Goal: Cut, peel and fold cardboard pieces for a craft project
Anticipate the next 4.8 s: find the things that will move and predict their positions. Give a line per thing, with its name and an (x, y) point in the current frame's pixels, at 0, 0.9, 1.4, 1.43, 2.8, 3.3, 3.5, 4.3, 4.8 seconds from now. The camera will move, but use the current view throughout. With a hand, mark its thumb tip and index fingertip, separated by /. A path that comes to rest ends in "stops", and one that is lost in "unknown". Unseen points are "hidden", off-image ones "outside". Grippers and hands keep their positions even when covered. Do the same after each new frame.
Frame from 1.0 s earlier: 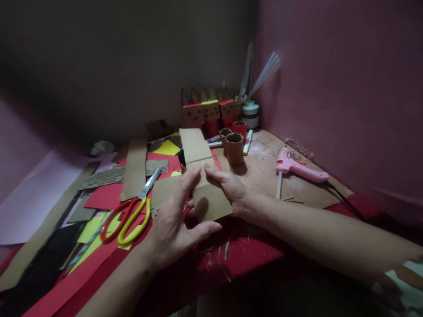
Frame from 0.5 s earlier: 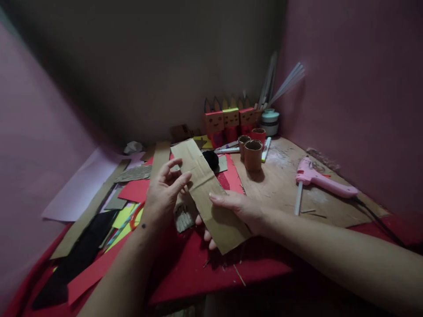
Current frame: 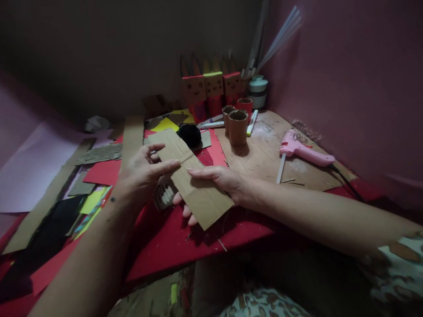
creased brown cardboard strip: (188, 177) (190, 176) (189, 177) (190, 176) (190, 170) (167, 165) (168, 165) (168, 175) (163, 181)
left hand: (183, 164)/(167, 144) (185, 165)/(170, 147) (188, 164)/(171, 147) (188, 164)/(171, 147) (191, 158)/(192, 162) (177, 158)/(176, 150) (177, 156)/(178, 150) (170, 148)/(168, 141) (138, 142)/(148, 147)
right hand: (187, 172)/(175, 199) (188, 168)/(176, 191) (191, 177)/(175, 200) (191, 177)/(175, 200) (192, 183)/(180, 196) (187, 200)/(174, 196) (186, 199)/(175, 197) (174, 199)/(174, 204) (170, 208)/(173, 212)

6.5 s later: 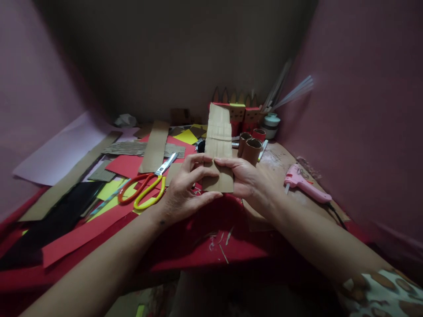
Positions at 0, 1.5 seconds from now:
creased brown cardboard strip: (219, 151) (202, 187)
left hand: (221, 194)/(219, 178) (206, 169)/(209, 171)

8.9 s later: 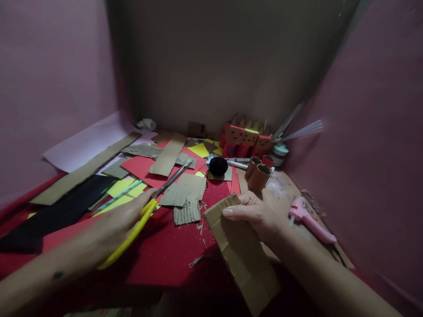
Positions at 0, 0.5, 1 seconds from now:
right hand: (223, 214)/(226, 222) (227, 207)/(227, 213) (230, 199)/(229, 205)

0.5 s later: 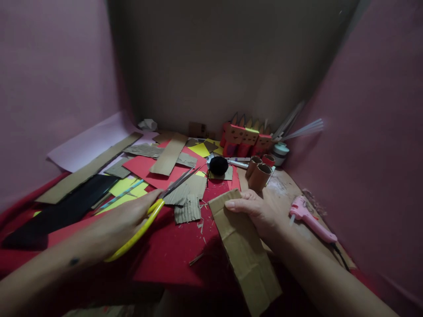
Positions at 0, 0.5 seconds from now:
right hand: (226, 205)/(226, 211) (228, 197)/(228, 203)

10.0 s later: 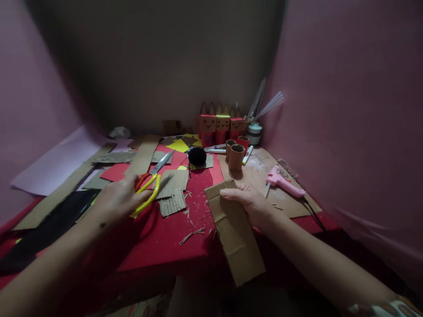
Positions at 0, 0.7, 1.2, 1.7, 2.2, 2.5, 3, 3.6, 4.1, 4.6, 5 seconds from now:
creased brown cardboard strip: (235, 231) (211, 197) (197, 178) (199, 183) (197, 193) (199, 195) (199, 195) (198, 199) (187, 229) (191, 233) (192, 228)
scissors with red and yellow handles: (152, 178) (141, 172) stops
left hand: (152, 186)/(141, 191) (196, 179)/(194, 188) (192, 168)/(188, 175) (196, 171)/(194, 176) (199, 180)/(192, 186) (199, 186)/(197, 193) (198, 191)/(191, 196) (197, 194)/(194, 198) (190, 221)/(188, 222) (190, 221)/(188, 222) (162, 195)/(159, 200)
right hand: (220, 193)/(218, 196) (206, 159)/(202, 162) (203, 168)/(209, 167) (203, 175)/(210, 173) (199, 184)/(196, 176) (201, 183)/(200, 175) (201, 182)/(201, 175) (203, 184)/(202, 176) (212, 226)/(198, 199) (203, 230)/(196, 234) (202, 229)/(196, 234)

